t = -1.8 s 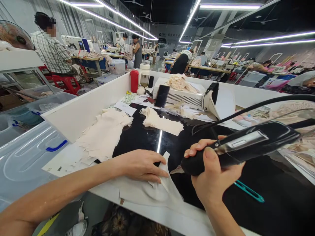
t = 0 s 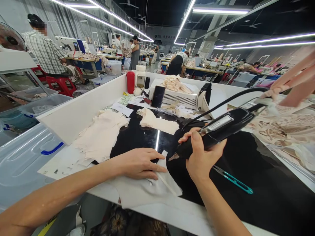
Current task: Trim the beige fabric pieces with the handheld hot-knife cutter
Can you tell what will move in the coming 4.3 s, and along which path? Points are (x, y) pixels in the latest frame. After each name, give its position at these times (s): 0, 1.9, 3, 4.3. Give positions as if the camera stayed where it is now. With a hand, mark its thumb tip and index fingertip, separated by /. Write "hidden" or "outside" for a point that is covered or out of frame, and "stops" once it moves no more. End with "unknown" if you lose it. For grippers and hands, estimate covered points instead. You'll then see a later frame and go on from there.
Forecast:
black handheld hot-knife cutter: (217, 132) (264, 136) stops
teal thread snips: (235, 181) (248, 191) (184, 187) (182, 189)
beige fabric piece: (153, 187) (154, 192) (152, 198) (153, 202)
left hand: (158, 180)/(166, 172) (173, 187)/(172, 182) (177, 194)/(173, 191) (173, 191)/(172, 192)
right hand: (190, 129)/(208, 129) (245, 189)/(215, 178) (189, 191)/(177, 183) (185, 190)/(175, 186)

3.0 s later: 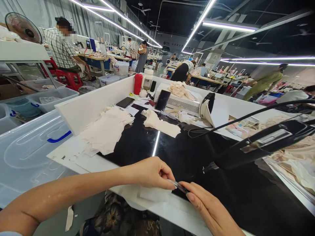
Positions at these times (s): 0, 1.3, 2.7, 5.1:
beige fabric piece: (150, 194) (150, 198) (149, 197) (145, 177)
left hand: (175, 192)/(171, 190) (171, 190)/(170, 191) (168, 188)/(168, 190) (151, 170)/(143, 164)
right hand: (186, 192)/(175, 184) (183, 189)/(173, 186) (179, 187)/(168, 184) (149, 176)/(152, 182)

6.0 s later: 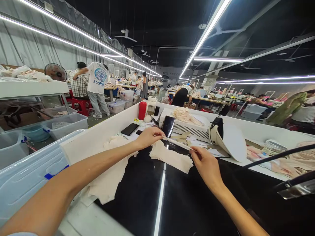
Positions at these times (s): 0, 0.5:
beige fabric piece: (175, 144) (168, 155)
left hand: (162, 137)/(164, 139) (154, 150)/(157, 152)
right hand: (190, 150)/(187, 149) (184, 162)/(178, 160)

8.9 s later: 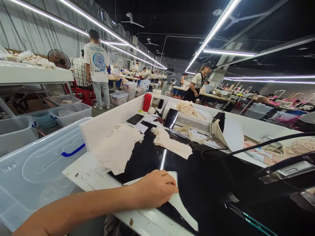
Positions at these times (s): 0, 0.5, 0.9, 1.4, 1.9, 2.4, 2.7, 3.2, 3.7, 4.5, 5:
black handheld hot-knife cutter: (281, 176) (281, 176) (281, 176) (281, 170) (248, 162) (239, 160) (241, 160) (239, 160) (236, 160) stops
beige fabric piece: (170, 193) (169, 194) (168, 200) (169, 200) (168, 206) (169, 207) (168, 208) (167, 207) (167, 207) (167, 209) (167, 210)
left hand: (171, 193)/(174, 193) (170, 192)/(174, 194) (172, 199)/(175, 205) (174, 189)/(176, 196) (179, 197)/(172, 200) (175, 196)/(171, 202) (177, 198)/(171, 202) (175, 199)/(170, 203) (176, 197)/(171, 201) (171, 196)/(171, 205) (170, 196)/(171, 203)

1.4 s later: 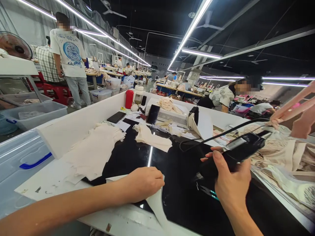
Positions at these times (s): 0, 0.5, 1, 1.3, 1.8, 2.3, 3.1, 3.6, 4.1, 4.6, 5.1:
black handheld hot-knife cutter: (234, 152) (212, 149) (205, 148) (206, 148) (205, 149) (203, 148) (203, 148) (202, 150) (197, 148) (199, 148) (200, 148)
beige fabric piece: (152, 195) (151, 201) (151, 202) (151, 202) (149, 202) (149, 202) (149, 204) (150, 204) (148, 205) (149, 206) (150, 208)
left hand: (156, 183)/(157, 190) (161, 190)/(154, 194) (156, 190)/(153, 197) (158, 191)/(153, 196) (157, 192)/(152, 197) (157, 191)/(153, 195) (153, 191)/(153, 199) (152, 191)/(153, 197) (151, 188)/(157, 194) (151, 191)/(159, 194) (151, 191)/(157, 198)
right hand: (211, 148)/(221, 149) (193, 146)/(204, 146) (189, 146)/(195, 144) (190, 145)/(197, 142) (188, 146)/(194, 142) (187, 148)/(192, 143) (187, 148)/(191, 143) (184, 150)/(190, 144) (182, 148)/(188, 144) (181, 147)/(187, 143) (182, 148)/(188, 147)

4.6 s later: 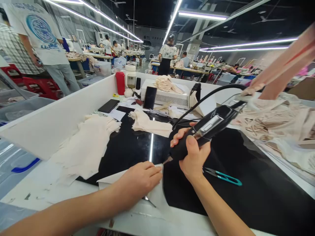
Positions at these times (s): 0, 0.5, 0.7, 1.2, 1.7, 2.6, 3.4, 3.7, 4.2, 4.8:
black handheld hot-knife cutter: (204, 131) (206, 130) (207, 130) (208, 130) (207, 131) (200, 130) (233, 143) (230, 141) (226, 141) (227, 142)
beige fabric piece: (153, 191) (154, 192) (155, 192) (156, 193) (157, 194) (156, 195) (130, 162) stops
left hand: (154, 177)/(161, 179) (153, 177)/(160, 183) (154, 177)/(160, 182) (155, 176)/(160, 182) (155, 176)/(160, 180) (157, 175)/(160, 176) (165, 185)/(167, 181) (163, 188)/(162, 181) stops
right hand: (184, 133)/(190, 127) (185, 133)/(191, 130) (185, 133)/(192, 132) (188, 132)/(194, 131) (185, 133)/(192, 133) (177, 133)/(186, 132) (202, 145)/(210, 137) (198, 144)/(206, 136) (195, 144)/(204, 135) (195, 144)/(204, 137)

